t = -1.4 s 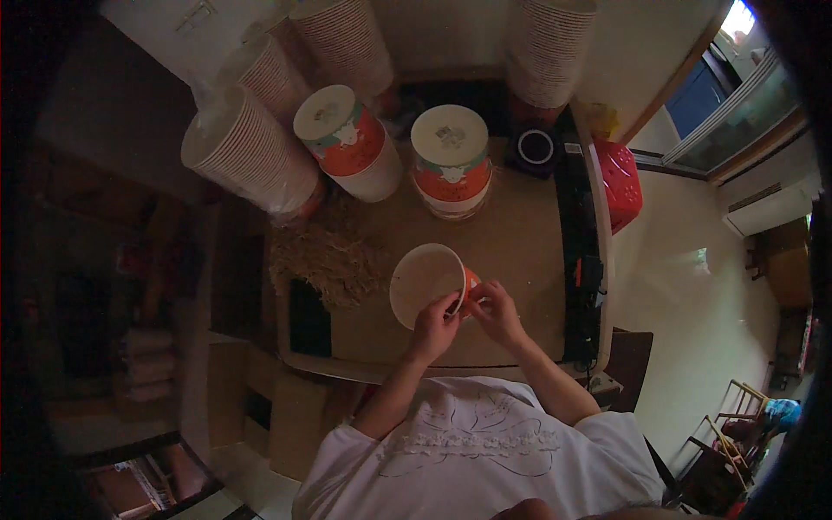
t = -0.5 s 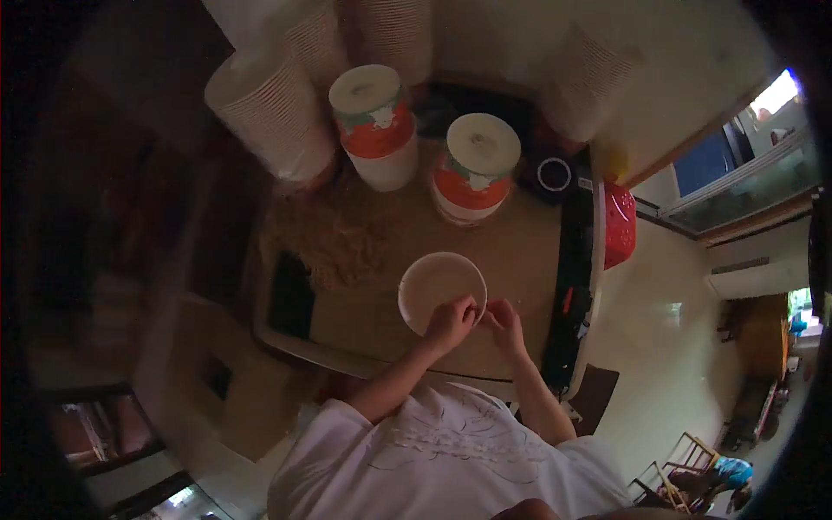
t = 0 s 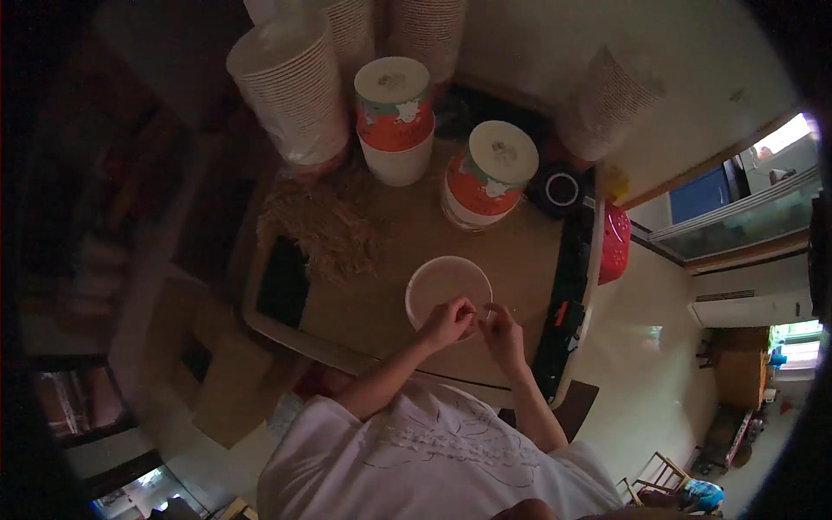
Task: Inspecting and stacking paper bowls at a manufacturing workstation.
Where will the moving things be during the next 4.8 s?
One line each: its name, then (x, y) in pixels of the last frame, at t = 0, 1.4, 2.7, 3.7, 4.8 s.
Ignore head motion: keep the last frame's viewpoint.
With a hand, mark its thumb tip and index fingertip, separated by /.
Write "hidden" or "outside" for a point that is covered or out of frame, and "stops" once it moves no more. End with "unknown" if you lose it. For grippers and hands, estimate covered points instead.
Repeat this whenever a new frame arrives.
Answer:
left hand: (470, 315)/(470, 312) (473, 322)/(472, 316) (479, 335)/(480, 328) (475, 327)/(474, 320) (477, 313)/(478, 320)
right hand: (484, 323)/(489, 309) (479, 321)/(481, 320) (497, 321)/(499, 320) (493, 308)/(495, 307) (489, 325)/(490, 322)

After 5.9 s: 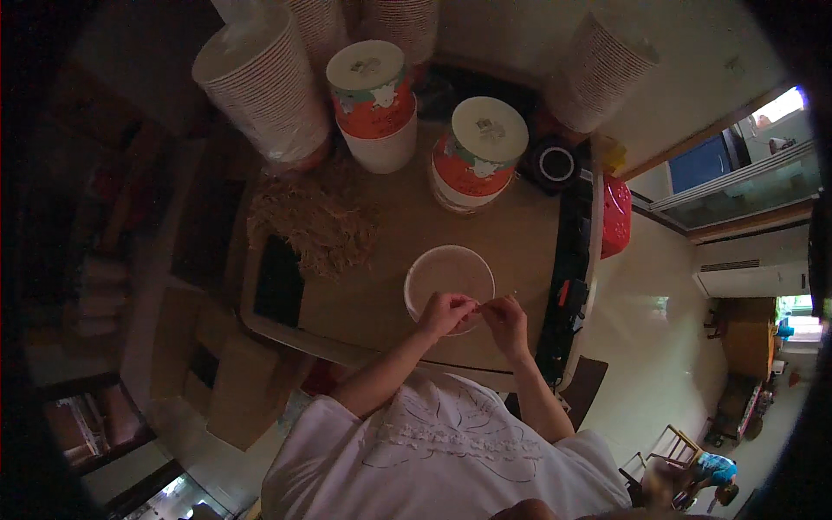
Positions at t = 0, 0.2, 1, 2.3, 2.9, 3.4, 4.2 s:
left hand: (473, 305)/(474, 307) (474, 307)/(475, 306) (462, 301)/(463, 301) (465, 307)/(466, 297) (463, 303)/(464, 300) (467, 308)/(468, 304) (460, 293)/(463, 298)

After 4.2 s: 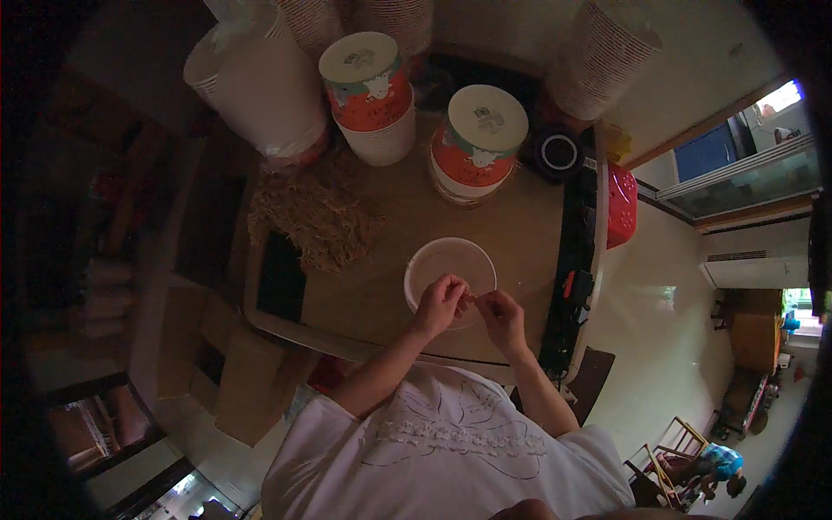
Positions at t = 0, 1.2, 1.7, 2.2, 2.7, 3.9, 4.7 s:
orange and white paper bowl with twine handle: (450, 279) (452, 284) (447, 297) (446, 273) (427, 298) (424, 292) (413, 285)
left hand: (462, 285)/(465, 290) (470, 322)/(468, 317) (484, 344)/(481, 340) (451, 320)/(453, 316) (450, 336)/(451, 333) (453, 344)/(449, 334) (444, 354)/(441, 342)
right hand: (481, 304)/(483, 304) (497, 311)/(499, 311) (496, 324)/(490, 325) (484, 315)/(480, 319) (477, 305)/(474, 308) (469, 311)/(465, 314) (443, 316)/(439, 319)

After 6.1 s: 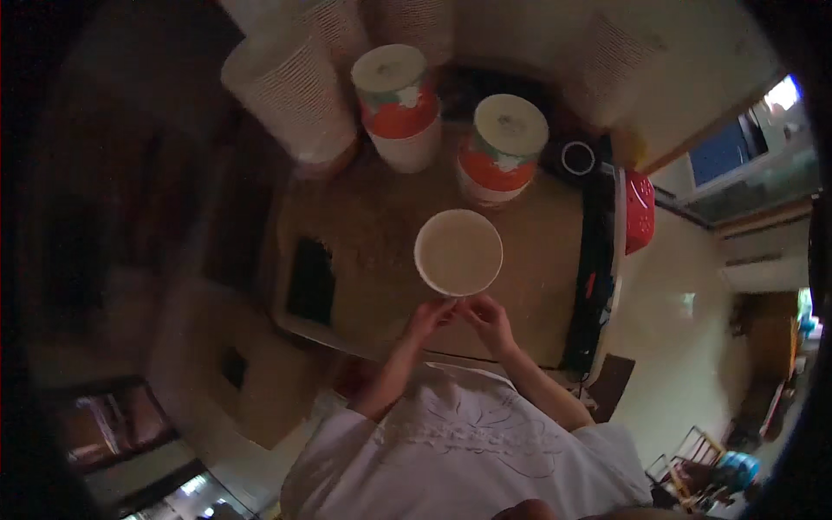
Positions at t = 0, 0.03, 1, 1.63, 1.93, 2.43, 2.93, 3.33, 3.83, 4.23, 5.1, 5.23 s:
orange and white paper bowl with twine handle: (458, 252) (460, 253) (461, 253) (461, 256) (466, 256) (465, 257) (467, 256) (469, 261) (478, 264) (480, 303) (491, 306) (486, 298)
left hand: (449, 303)/(454, 303) (452, 302)/(457, 304) (464, 308)/(466, 311) (460, 307)/(464, 306) (457, 303)/(462, 304) (456, 304)/(461, 304) (457, 303)/(461, 303) (462, 307)/(468, 308) (455, 304)/(458, 307) (439, 306)/(439, 303) (514, 301)/(513, 293) (522, 299)/(522, 292)
right hand: (461, 312)/(460, 310) (463, 313)/(462, 311) (476, 321)/(475, 319) (475, 324)/(474, 324) (480, 326)/(478, 324) (477, 324)/(477, 321) (477, 325)/(476, 322) (479, 327)/(477, 324) (479, 324)/(479, 320) (503, 298)/(492, 299) (530, 294)/(532, 289) (532, 290)/(533, 287)

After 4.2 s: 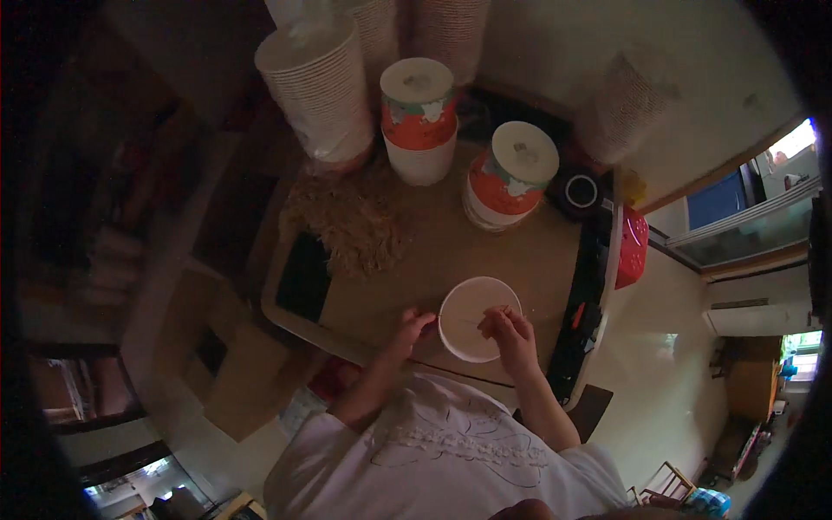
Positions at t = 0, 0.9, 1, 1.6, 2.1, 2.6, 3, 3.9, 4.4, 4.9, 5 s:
orange and white paper bowl with twine handle: (478, 318) (486, 324) (484, 314) (567, 124) (542, 134) (536, 152) (527, 161) (526, 170) (526, 174) (516, 177) (512, 180)
left hand: (434, 318)/(434, 315) (512, 320)/(512, 313) (522, 318)/(522, 312) (537, 209)/(543, 201) (526, 188)/(533, 172) (513, 211)/(527, 195) (503, 219)/(514, 206) (466, 177)/(464, 177) (471, 183)/(470, 181) (465, 184)/(467, 181) (462, 187)/(466, 186)
right hand: (501, 316)/(490, 316) (523, 318)/(525, 313) (526, 313)/(527, 311) (606, 158)/(602, 143) (583, 161)/(572, 151) (561, 188)/(561, 183) (554, 194)/(546, 185) (548, 205)/(546, 202) (549, 211)/(546, 211) (544, 223)/(540, 226) (547, 228)/(542, 230)

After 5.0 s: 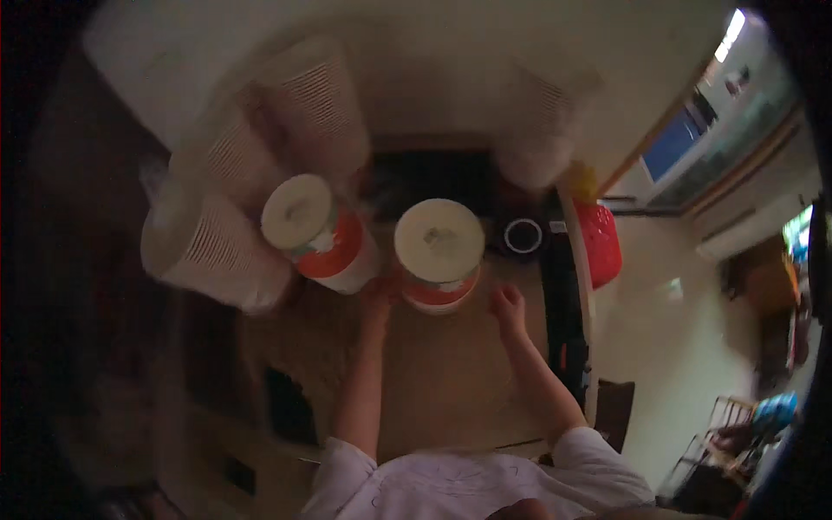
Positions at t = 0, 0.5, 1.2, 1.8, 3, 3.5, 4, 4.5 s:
orange and white paper bowl with twine handle: (439, 251) (406, 256) (397, 254) (399, 258) (431, 254) (410, 254) (430, 254) (450, 255)
left hand: (389, 281)/(393, 277) (366, 280)/(367, 280) (357, 281)/(358, 278) (361, 280)/(357, 275) (457, 272)/(456, 236) unknown
right hand: (493, 286)/(490, 289) (465, 282)/(460, 285) (461, 287)/(462, 284) (465, 284)/(460, 289) (468, 266)/(468, 265) (464, 262)/(463, 261) (469, 261)/(468, 259) (478, 275)/(483, 268)

